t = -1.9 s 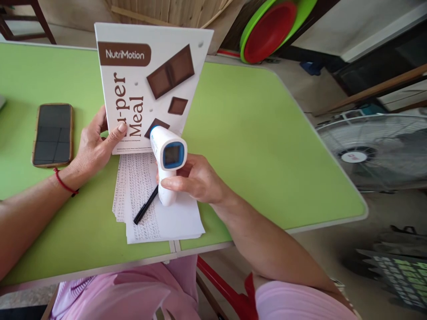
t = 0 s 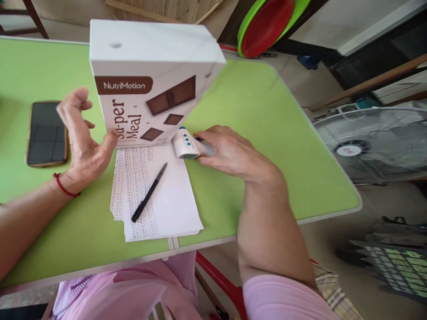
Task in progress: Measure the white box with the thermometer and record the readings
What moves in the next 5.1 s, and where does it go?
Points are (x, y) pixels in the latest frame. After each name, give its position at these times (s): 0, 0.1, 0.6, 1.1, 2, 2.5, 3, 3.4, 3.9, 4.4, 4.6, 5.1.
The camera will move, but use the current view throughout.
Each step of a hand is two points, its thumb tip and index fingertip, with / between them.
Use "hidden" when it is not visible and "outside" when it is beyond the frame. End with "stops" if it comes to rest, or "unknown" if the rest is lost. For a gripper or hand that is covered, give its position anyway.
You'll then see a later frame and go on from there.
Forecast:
black pen: (149, 192) (149, 192) (149, 161) (197, 163) (194, 165) (195, 164) (196, 163) (196, 162) (200, 158) (201, 157) (199, 158) (208, 162)
left hand: (122, 133)/(98, 98) (124, 139)/(93, 114) (173, 239)/(162, 241) (151, 200)/(145, 188) (155, 201)/(146, 185) (153, 201)/(146, 185) stops
right hand: (195, 157)/(192, 143) (192, 152)/(190, 141) (164, 168)/(164, 171) (162, 161)/(168, 165) (162, 161)/(169, 168) (164, 159)/(170, 167) (165, 159)/(171, 166) (165, 158)/(171, 165) (168, 157)/(174, 164) stops

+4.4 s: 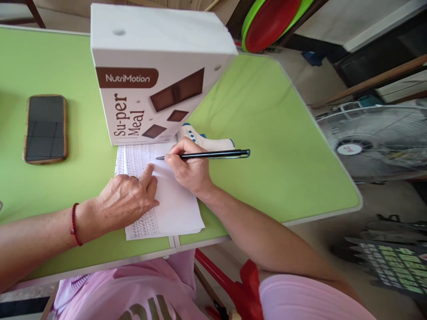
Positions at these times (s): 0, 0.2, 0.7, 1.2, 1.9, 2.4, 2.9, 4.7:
white NutriMotion box: (155, 80) (155, 80) (155, 80) (155, 80) (153, 88) (152, 92) (159, 89) (160, 85)
white and blue infrared thermometer: (204, 142) (204, 142) (204, 142) (204, 142) (196, 143) (217, 156) (175, 166) (201, 150)
black pen: (204, 155) (201, 156) (211, 160) (156, 169) (150, 177) stops
left hand: (150, 198)/(147, 183) (150, 198)/(146, 183) (151, 197)/(146, 183) (158, 243)/(171, 197) unknown
right hand: (169, 154)/(175, 162) (168, 155)/(173, 162) (170, 156)/(175, 161) (173, 160)/(164, 161) (206, 153)/(199, 133) (202, 177)/(207, 166) (163, 182)/(170, 177) (208, 161)/(196, 145)

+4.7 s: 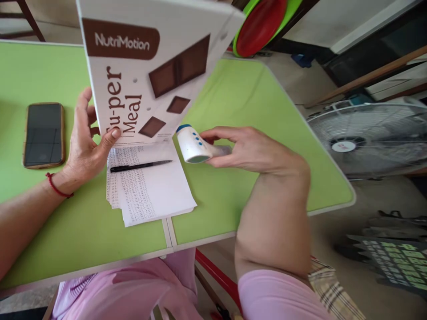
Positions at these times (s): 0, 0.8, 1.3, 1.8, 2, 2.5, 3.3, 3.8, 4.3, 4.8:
white NutriMotion box: (152, 73) (148, 73) (149, 70) (150, 67) (152, 63) stops
white and blue infrared thermometer: (199, 148) (199, 129) stops
black pen: (141, 165) (139, 150) (135, 160) (159, 128) (229, 140) (187, 150) stops
left hand: (123, 136)/(100, 91) (131, 136)/(115, 107) unknown
right hand: (207, 159)/(194, 143) (165, 149)/(156, 146) (150, 166)/(144, 158) (165, 153)/(165, 156) (178, 141)/(182, 140) (157, 145)/(161, 148) stops

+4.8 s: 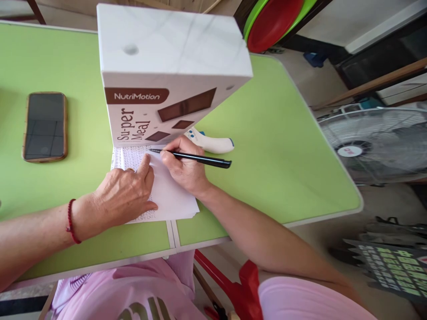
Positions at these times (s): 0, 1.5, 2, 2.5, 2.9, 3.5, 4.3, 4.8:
white NutriMotion box: (165, 82) (165, 82) (165, 82) (165, 82) (164, 90) (158, 97) stops
white and blue infrared thermometer: (207, 142) (207, 142) (207, 142) (207, 142) (200, 148) (219, 167) (181, 171) (182, 173)
black pen: (191, 157) (192, 156) (213, 170) (149, 180) stops
left hand: (150, 203)/(143, 174) (150, 201)/(144, 173) (156, 193)/(143, 177) (134, 148)/(131, 121) (137, 138)/(125, 110) (140, 142)/(131, 126) (141, 145)/(133, 129) (141, 145)/(134, 129)
right hand: (165, 151)/(167, 157) (166, 150)/(169, 155) (175, 155)/(177, 157) (165, 169)/(157, 173) (201, 155)/(193, 141) (198, 180)/(196, 169) (168, 179)/(173, 177) (168, 180)/(173, 180)

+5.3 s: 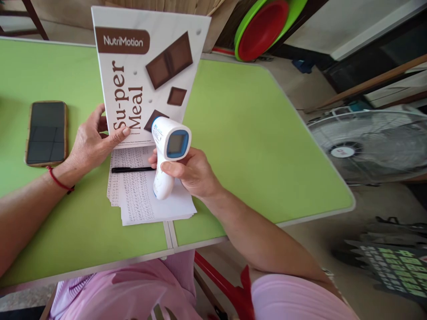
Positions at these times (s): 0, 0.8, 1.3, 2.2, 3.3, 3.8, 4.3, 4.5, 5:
white NutriMotion box: (147, 76) (151, 65) (149, 69) stops
white and blue infrared thermometer: (169, 153) (190, 131) (195, 132) stops
black pen: (142, 169) (142, 169) (141, 161) (191, 150) stops
left hand: (133, 133)/(125, 115) (125, 126)/(112, 91) (140, 156)/(144, 139) (150, 214)/(168, 186) stops
right hand: (155, 166)/(156, 163) (192, 146)/(184, 129) (169, 157)/(163, 153) (159, 147)/(162, 153) stops

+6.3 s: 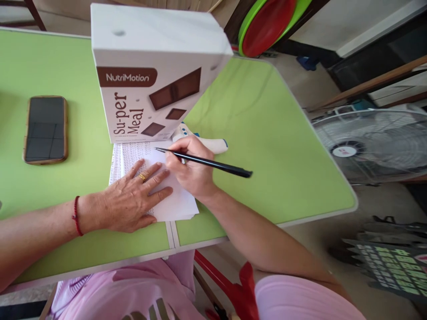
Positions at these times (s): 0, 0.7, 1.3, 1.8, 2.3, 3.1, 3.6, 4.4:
white NutriMotion box: (153, 80) (151, 80) (150, 83) (147, 84) (147, 82) (148, 82) (153, 80) (145, 79)
white and blue infrared thermometer: (202, 142) (202, 142) (213, 124) (177, 156) (174, 156) (172, 159) (194, 148) (194, 144)
black pen: (204, 162) (134, 185) (141, 194) stops
left hand: (152, 216)/(170, 190) (130, 136)/(116, 101) (131, 135)/(120, 114) (135, 138)/(130, 119) (134, 136)/(132, 120) (134, 138)/(132, 120) (132, 137)/(117, 104) unknown
right hand: (167, 153)/(170, 156) (156, 181)/(151, 182) (201, 143)/(208, 128) (168, 165)/(168, 167) (164, 163)/(168, 167) (160, 167)/(162, 169) (189, 173)/(184, 157) (194, 151)/(188, 135)

